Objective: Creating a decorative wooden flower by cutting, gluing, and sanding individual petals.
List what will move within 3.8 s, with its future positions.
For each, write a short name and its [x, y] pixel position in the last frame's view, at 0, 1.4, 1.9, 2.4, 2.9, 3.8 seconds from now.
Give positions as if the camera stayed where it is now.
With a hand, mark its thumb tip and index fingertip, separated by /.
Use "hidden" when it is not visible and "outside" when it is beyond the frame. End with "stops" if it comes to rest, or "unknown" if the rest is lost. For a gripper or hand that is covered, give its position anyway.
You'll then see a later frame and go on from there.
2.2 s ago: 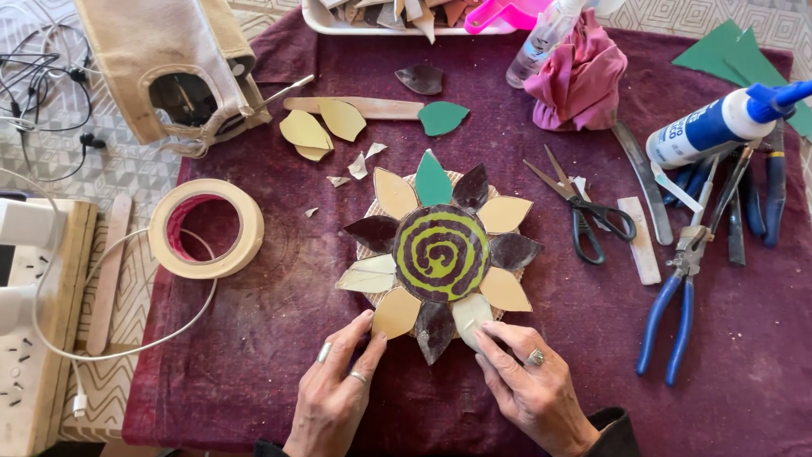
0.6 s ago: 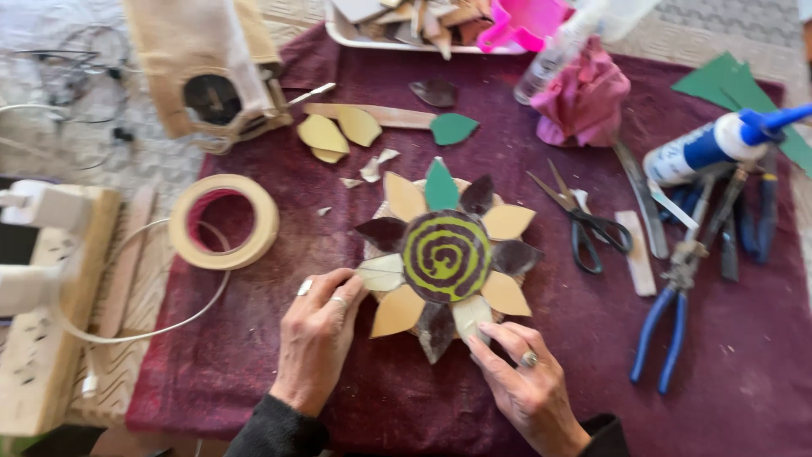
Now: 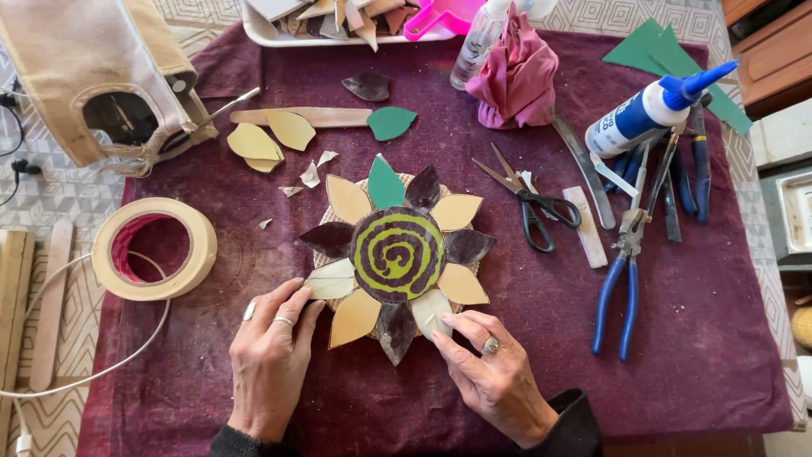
left hand: [319, 304]/[307, 286] [452, 354]/[448, 319] [402, 259]/[385, 268] [267, 173]/[254, 151] [237, 179]/[220, 149] [355, 193]/[315, 155]
right hand: [449, 356]/[432, 331] [489, 310]/[484, 287] [544, 289]/[556, 260] [541, 327]/[559, 313] [517, 342]/[524, 327] [483, 133]/[561, 46]

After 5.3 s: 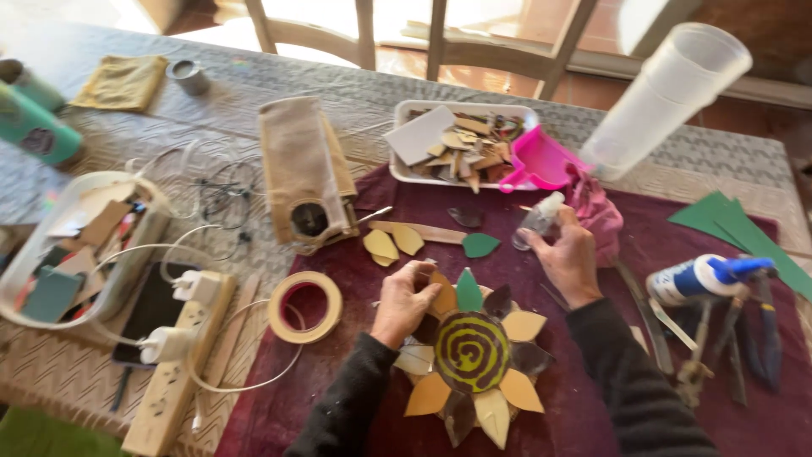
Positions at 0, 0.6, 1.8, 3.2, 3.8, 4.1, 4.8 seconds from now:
tan wooden petal: [440, 294] [438, 277] [348, 236] [422, 232] [409, 241] [415, 240] [407, 249]
short flat sanding stick: [638, 340] [638, 340] [638, 340] [638, 340] [643, 358] [592, 296] [425, 245]
left hand: [440, 284]/[436, 267] [434, 273]/[426, 253] [337, 243]/[336, 235] [411, 242]/[410, 235] [397, 241]/[398, 233] [410, 250]/[407, 242] [408, 255]/[405, 253]
right hand: [524, 232]/[544, 217] [530, 241]/[558, 208] [463, 218]/[447, 208] [659, 375]/[667, 351] [641, 380]/[648, 356] [589, 318]/[591, 287] [424, 257]/[417, 230]

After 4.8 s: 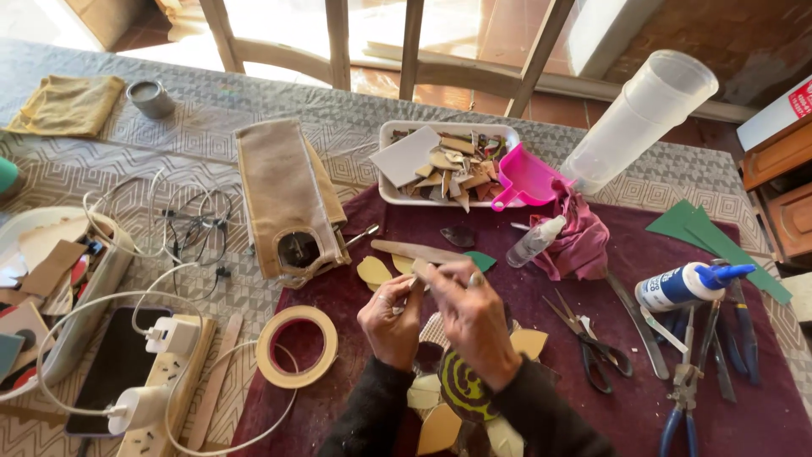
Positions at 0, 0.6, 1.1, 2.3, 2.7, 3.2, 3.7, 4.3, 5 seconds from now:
short flat sanding stick: [433, 275] [428, 271] [433, 269] [420, 282] [418, 283] [427, 265] [422, 273] stops
right hand: [435, 289]/[427, 263] [435, 289]/[417, 259] [437, 285]/[423, 255] [430, 300]/[407, 270] [428, 298]/[405, 274] [435, 280]/[418, 256] [433, 288]/[415, 264] [423, 286]/[412, 262] [422, 285]/[408, 260]

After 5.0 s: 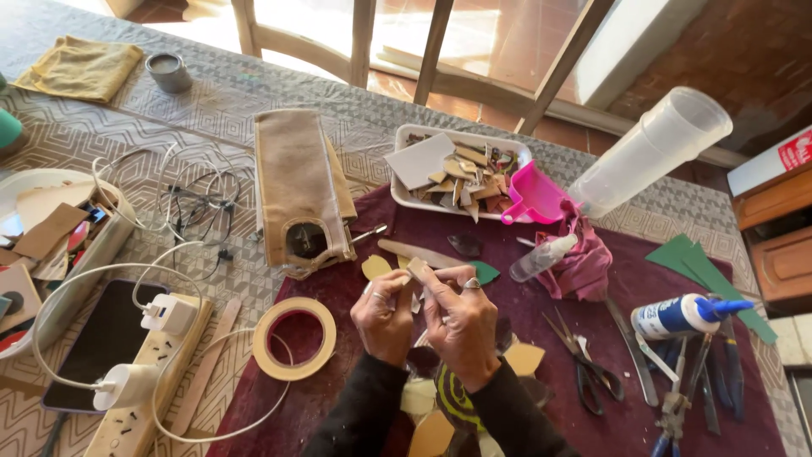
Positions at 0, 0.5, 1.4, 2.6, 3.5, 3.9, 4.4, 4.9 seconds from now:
tan wooden petal: [409, 286] [407, 283] [423, 293] [420, 293] [410, 291] [409, 279] stops
short flat sanding stick: [425, 275] [414, 282] [432, 274] [426, 274] [414, 267] [473, 277] [421, 281] [468, 273]
left hand: [409, 283]/[404, 285] [410, 281]/[405, 282] [418, 289]/[416, 274] [412, 283]/[411, 272] [409, 284]/[408, 274] [399, 279]/[396, 267] [397, 276]/[396, 265] [416, 283]/[405, 264]
right hand: [427, 285]/[417, 259] [421, 303]/[408, 275] [440, 295]/[433, 277] [434, 294]/[424, 275] [426, 288]/[416, 269] [481, 298]/[472, 278] [431, 302]/[419, 287] [476, 294]/[474, 271]

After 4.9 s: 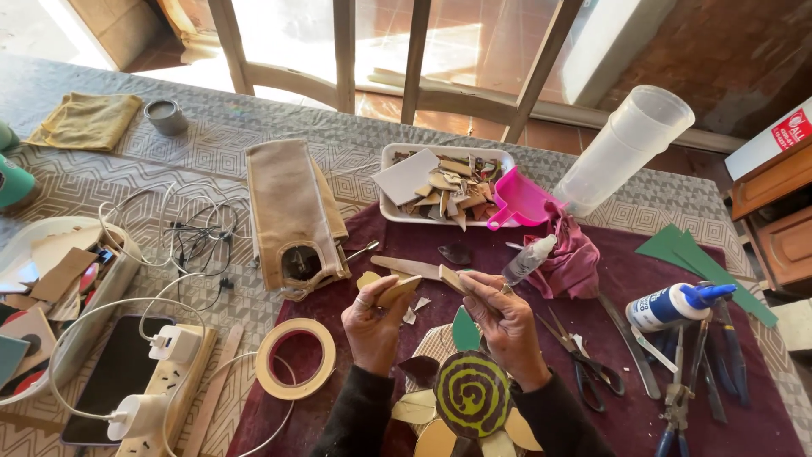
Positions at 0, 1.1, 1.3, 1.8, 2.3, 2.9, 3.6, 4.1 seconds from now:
tan wooden petal: [398, 289] [389, 299] [394, 302] [395, 302] [386, 292] [395, 294] [390, 299] [385, 302]
short flat sanding stick: [455, 281] [419, 288] [400, 301] [403, 300] [450, 269] [454, 274] [409, 290] [395, 294]
left hand: [408, 295]/[395, 277] [414, 302]/[369, 256] [422, 304]/[382, 259] [420, 302]/[369, 257] [400, 297]/[344, 258] [406, 296]/[351, 254] [413, 302]/[362, 256] [409, 301]/[359, 258]
right hand: [465, 300]/[460, 278] [444, 298]/[423, 290] [419, 312]/[400, 301] [429, 312]/[406, 303] [466, 279]/[451, 269] [468, 287]/[457, 273] [429, 303]/[415, 291] [413, 306]/[399, 294]

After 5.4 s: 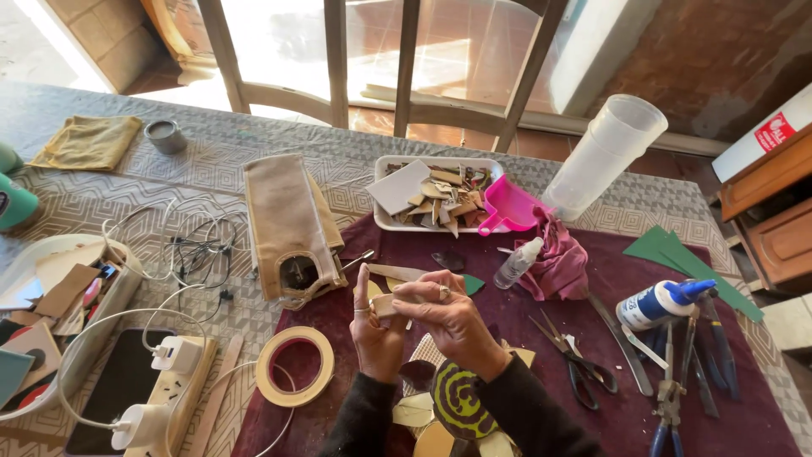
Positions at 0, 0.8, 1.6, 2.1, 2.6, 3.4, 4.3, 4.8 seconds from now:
tan wooden petal: [384, 308] [392, 295] [392, 294] [392, 294] [390, 293] [389, 292] [389, 293] [381, 292]
short flat sanding stick: [390, 305] [434, 281] [417, 289] [404, 303] [398, 301] [388, 309] [403, 295] [423, 279]
left hand: [409, 301]/[361, 265] [398, 298]/[394, 293] [396, 300]/[395, 283] [394, 300]/[391, 284] [390, 298]/[386, 281] [391, 299]/[389, 283] [390, 297]/[388, 283] [378, 294]/[372, 283]
right hand: [409, 320]/[392, 307] [439, 295]/[442, 274] [424, 308]/[418, 286] [413, 319]/[406, 297] [412, 318]/[405, 298] [402, 327]/[392, 302] [414, 312]/[407, 293] [440, 301]/[426, 280]

